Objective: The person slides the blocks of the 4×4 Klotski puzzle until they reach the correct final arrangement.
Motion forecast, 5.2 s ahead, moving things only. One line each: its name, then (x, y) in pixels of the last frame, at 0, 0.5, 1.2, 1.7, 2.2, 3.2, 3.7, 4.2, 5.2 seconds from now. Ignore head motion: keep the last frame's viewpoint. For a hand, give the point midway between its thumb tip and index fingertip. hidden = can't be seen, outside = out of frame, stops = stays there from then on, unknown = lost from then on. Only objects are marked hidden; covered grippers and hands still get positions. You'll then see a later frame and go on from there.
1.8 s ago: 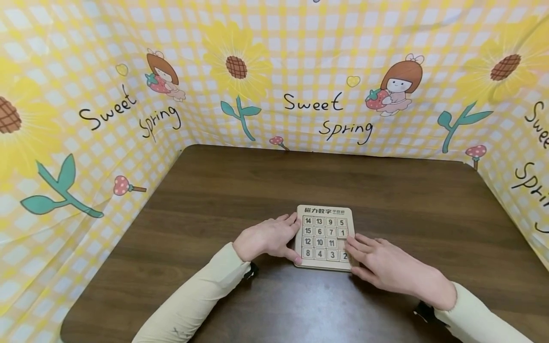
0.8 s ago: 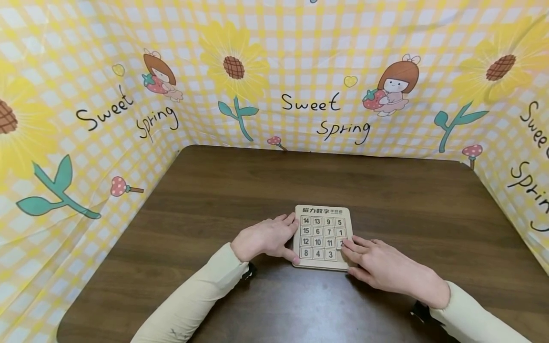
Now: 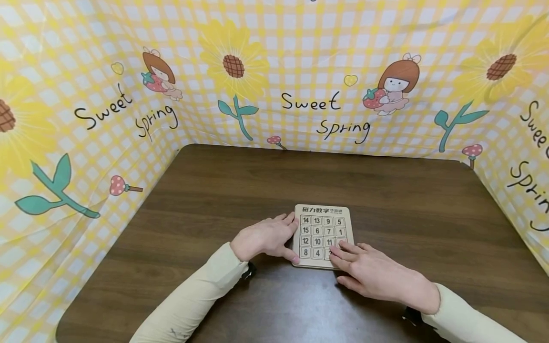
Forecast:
wooden number 3 tile: (330, 253) (342, 255) hidden hidden hidden hidden hidden hidden hidden
wooden number 4 tile: (317, 253) (317, 253) (318, 253) (320, 252) (330, 253) hidden hidden hidden hidden
wooden number 8 tile: (305, 252) (305, 252) (305, 252) (305, 252) (305, 252) (309, 251) (318, 252) stops
right hand: (323, 266) (335, 265) (315, 265) (312, 266) (325, 266) (301, 265) (313, 266) (301, 254) (301, 264)

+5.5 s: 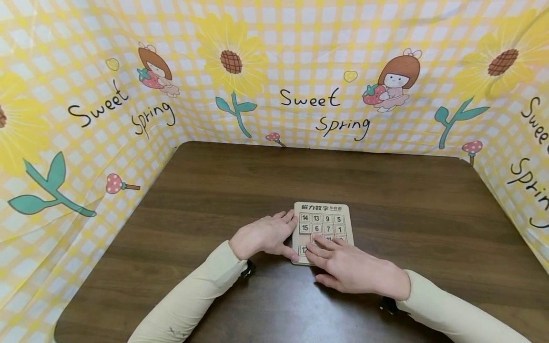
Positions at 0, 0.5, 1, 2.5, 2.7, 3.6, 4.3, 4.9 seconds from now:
right hand: (301, 264) (302, 239) (300, 239) (301, 248) (299, 239) (298, 231) (299, 241) (309, 229)

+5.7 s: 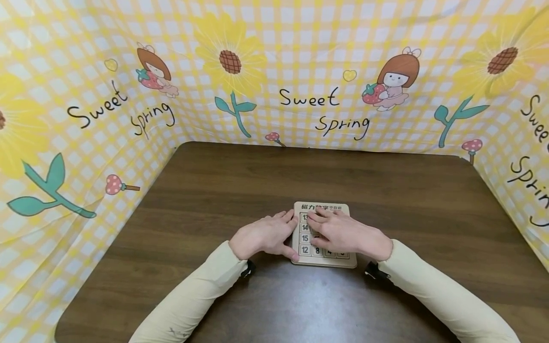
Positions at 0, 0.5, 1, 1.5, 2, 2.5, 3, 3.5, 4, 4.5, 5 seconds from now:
right hand: (300, 230) (320, 230) (312, 230) (311, 230) (333, 231) (325, 230) (325, 234) (332, 242) (331, 232) (331, 237) (333, 252)

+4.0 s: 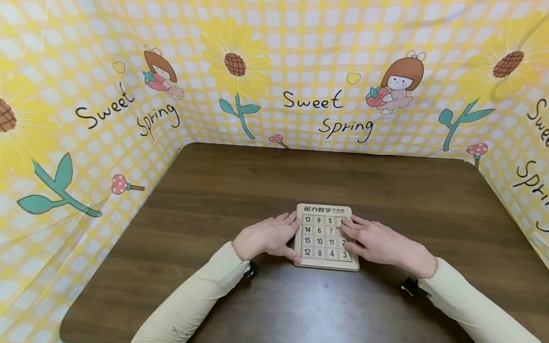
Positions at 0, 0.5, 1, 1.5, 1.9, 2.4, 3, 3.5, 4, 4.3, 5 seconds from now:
wooden number 2 tile: (344, 243) (344, 243) (343, 242) (343, 232) stops
wooden number 3 tile: (345, 254) (345, 254) (345, 254) (345, 254) (345, 254) (344, 255) (344, 251) (343, 251) (344, 243) stops
wooden number 4 tile: (332, 253) (332, 253) (332, 253) (332, 253) (332, 253) (332, 253) (332, 253) (332, 253) (332, 253) (332, 253) (344, 254)
right hand: (333, 234) (334, 239) (336, 254) (334, 245) (335, 244) (337, 272) (336, 263) (335, 263) (332, 258) (326, 268) (336, 265)

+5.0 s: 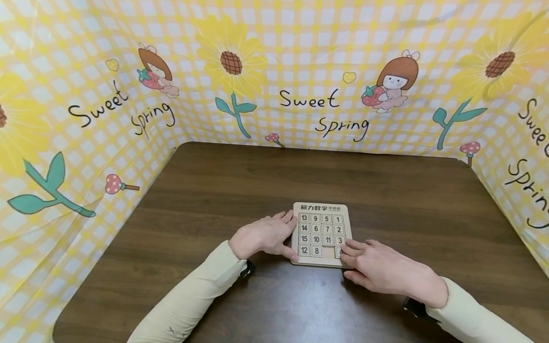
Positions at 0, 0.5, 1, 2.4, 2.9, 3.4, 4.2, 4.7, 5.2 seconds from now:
wooden number 12 tile: (305, 251) (305, 251) (305, 251) (305, 250) (314, 251) stops
wooden number 15 tile: (305, 239) (305, 239) (305, 239) (305, 239) (305, 239) (305, 239) (305, 244) (304, 250) (304, 251)
right hand: (333, 264) (310, 264) (312, 264) (297, 263) (307, 264) (307, 254) (299, 256) (298, 258) (298, 238)

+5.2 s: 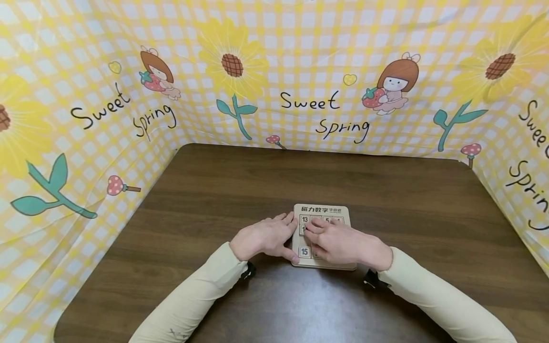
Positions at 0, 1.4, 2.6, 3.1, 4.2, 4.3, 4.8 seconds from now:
wooden number 14 tile: (305, 230) (305, 241) stops
right hand: (299, 240) (301, 235) (300, 239) (302, 233) (319, 235) (321, 236) (312, 234)

